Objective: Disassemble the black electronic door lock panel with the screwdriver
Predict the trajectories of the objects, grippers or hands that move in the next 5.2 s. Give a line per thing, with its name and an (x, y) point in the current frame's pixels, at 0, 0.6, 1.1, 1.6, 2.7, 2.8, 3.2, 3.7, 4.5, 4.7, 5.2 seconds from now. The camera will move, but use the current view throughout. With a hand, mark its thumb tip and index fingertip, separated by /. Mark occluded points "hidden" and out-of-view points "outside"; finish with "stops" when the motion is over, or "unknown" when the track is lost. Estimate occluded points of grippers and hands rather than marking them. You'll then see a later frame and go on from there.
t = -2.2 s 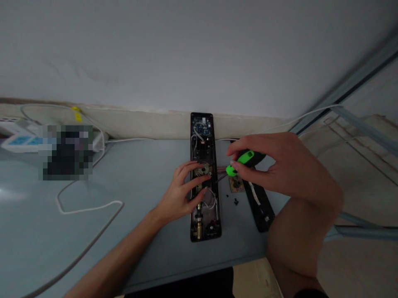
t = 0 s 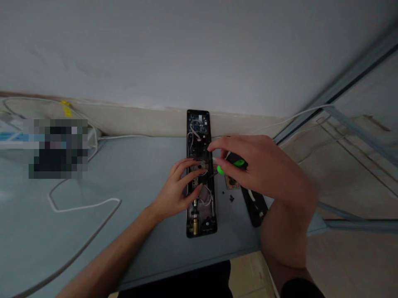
green and black screwdriver: (228, 166) (227, 165) (229, 164) (227, 166) (227, 164) (226, 163) (226, 163) (227, 164) (235, 158) (245, 159) (263, 169)
left hand: (198, 184)/(207, 171) (198, 185)/(207, 172) (198, 185)/(207, 173) (198, 184)/(207, 172) (198, 185)/(207, 172) (198, 184)/(206, 172) (198, 185)/(207, 172) (198, 185)/(206, 172) (201, 182)/(203, 181) (200, 182)/(203, 182) (227, 185)/(229, 189)
right hand: (218, 162)/(207, 152) (221, 167)/(206, 146) (221, 161)/(209, 146) (224, 166)/(204, 146) (223, 164)/(205, 146) (220, 167)/(207, 146) (221, 165)/(208, 145) (221, 162)/(210, 153) (241, 156)/(227, 147) (247, 156)/(233, 146) (261, 164)/(246, 152)

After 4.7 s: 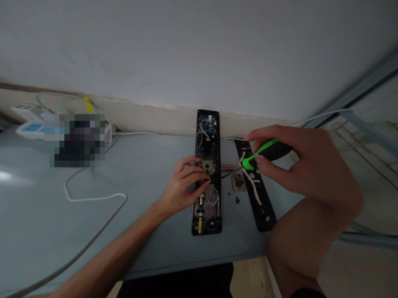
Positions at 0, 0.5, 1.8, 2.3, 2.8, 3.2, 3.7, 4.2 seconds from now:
green and black screwdriver: (256, 159) (279, 171) (293, 171) (286, 168) (287, 168) (266, 157) (240, 145) (231, 182)
left hand: (208, 181)/(211, 180) (235, 186)/(236, 190) (230, 181)/(235, 189) (230, 185)/(232, 193) (227, 181)/(236, 190) (225, 175)/(230, 174) (207, 158)/(212, 158) (209, 163)/(213, 162)
right hand: (259, 156)/(245, 145) (272, 166)/(257, 153) (280, 167)/(267, 152) (277, 165)/(262, 150) (277, 165)/(261, 149) (260, 158)/(247, 145) (238, 146)/(237, 147) (229, 183)/(220, 177)

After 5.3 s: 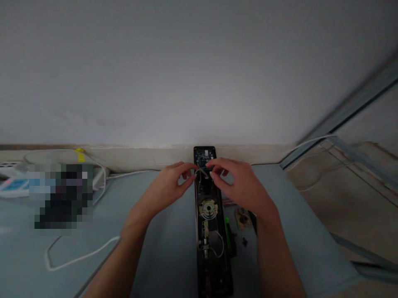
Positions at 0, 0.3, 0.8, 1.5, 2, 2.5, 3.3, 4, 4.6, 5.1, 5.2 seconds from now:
long white lock wire: (197, 195) (194, 192) (193, 193) (195, 196) (194, 198) (193, 200) (190, 203) (190, 203) (192, 214) stops
left hand: (196, 177)/(201, 171) (190, 172)/(196, 167) (192, 175)/(196, 171) (194, 171)/(198, 168) (194, 182)/(192, 186) (193, 184)/(191, 188) (194, 181)/(191, 177) (180, 164)/(179, 162) (201, 177)/(207, 174) (199, 182)/(200, 175) (200, 182)/(199, 177)
right hand: (212, 175)/(204, 169) (202, 171)/(198, 169) (199, 175)/(195, 172) (197, 170)/(193, 172) (196, 171)/(193, 166) (195, 175)/(192, 174) (200, 179)/(197, 181) (193, 185)/(186, 188) (217, 179)/(219, 177) (219, 184)/(219, 181) (219, 183)/(219, 181)

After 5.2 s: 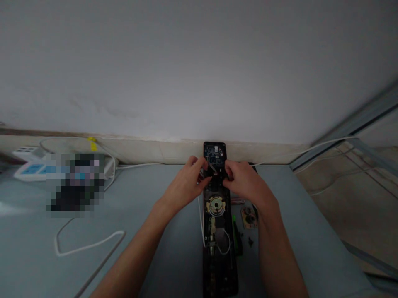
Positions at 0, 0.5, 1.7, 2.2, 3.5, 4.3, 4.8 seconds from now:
thin black wire with white connector: hidden hidden (225, 176) (236, 169) hidden hidden hidden
left hand: (208, 177)/(207, 172) (208, 178)/(207, 172) (208, 179)/(206, 175) (208, 178)/(207, 175) (207, 177)/(208, 172) (207, 177)/(208, 170) (217, 179)/(219, 175)
right hand: (228, 180)/(228, 178) (224, 175)/(220, 179) (222, 177)/(228, 194) (233, 174)/(233, 185) (213, 172)/(214, 173) (217, 166)/(218, 168) (229, 166)/(226, 165)

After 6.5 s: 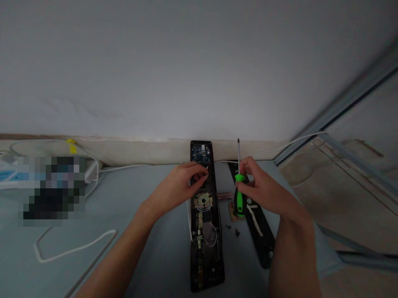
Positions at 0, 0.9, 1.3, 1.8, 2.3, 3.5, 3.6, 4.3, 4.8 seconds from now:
green and black screwdriver: (239, 184) (223, 142) (219, 152) (218, 157) (220, 156) (222, 157) (221, 158) (222, 159) (223, 161)
left hand: (206, 177)/(210, 177) (196, 173)/(202, 168) (199, 186)/(209, 180) (202, 187)/(210, 181) (202, 186)/(212, 180) (204, 188)/(212, 181) (204, 187)/(212, 181) (204, 187)/(212, 180) (197, 179)/(204, 165)
right hand: (238, 184)/(239, 175) (228, 148)/(239, 134) (219, 157)/(223, 145) (216, 159)/(219, 148) (217, 159)/(222, 149) (217, 160)/(221, 151) (216, 161)/(220, 152) (214, 163)/(216, 153) (213, 165)/(214, 154)

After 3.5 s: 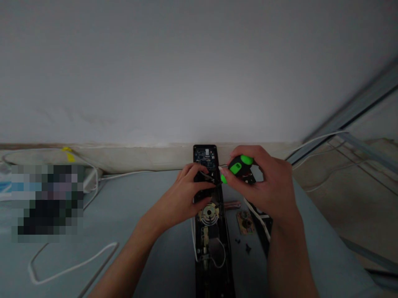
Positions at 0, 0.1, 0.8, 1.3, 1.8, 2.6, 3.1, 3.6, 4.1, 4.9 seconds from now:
green and black screwdriver: (233, 171) (231, 171) (230, 173) (234, 175) (228, 180) (236, 182) (236, 186) (239, 183) (237, 179) (240, 175)
left hand: (209, 198)/(219, 190) (209, 197)/(219, 190) (210, 197)/(218, 188) (202, 188)/(209, 172) (200, 190)/(210, 173) (200, 190)/(212, 174) (200, 192)/(213, 176) (200, 191)/(215, 177) (200, 191)/(216, 174) (201, 193)/(213, 179)
right hand: (225, 170)/(229, 159) (223, 171)/(228, 160) (221, 174)/(223, 163) (221, 176)/(221, 164) (221, 176)/(213, 167) (235, 180)/(224, 163) (236, 182)/(223, 168) (238, 180)/(224, 162) (235, 180)/(220, 154) (236, 178)/(226, 152)

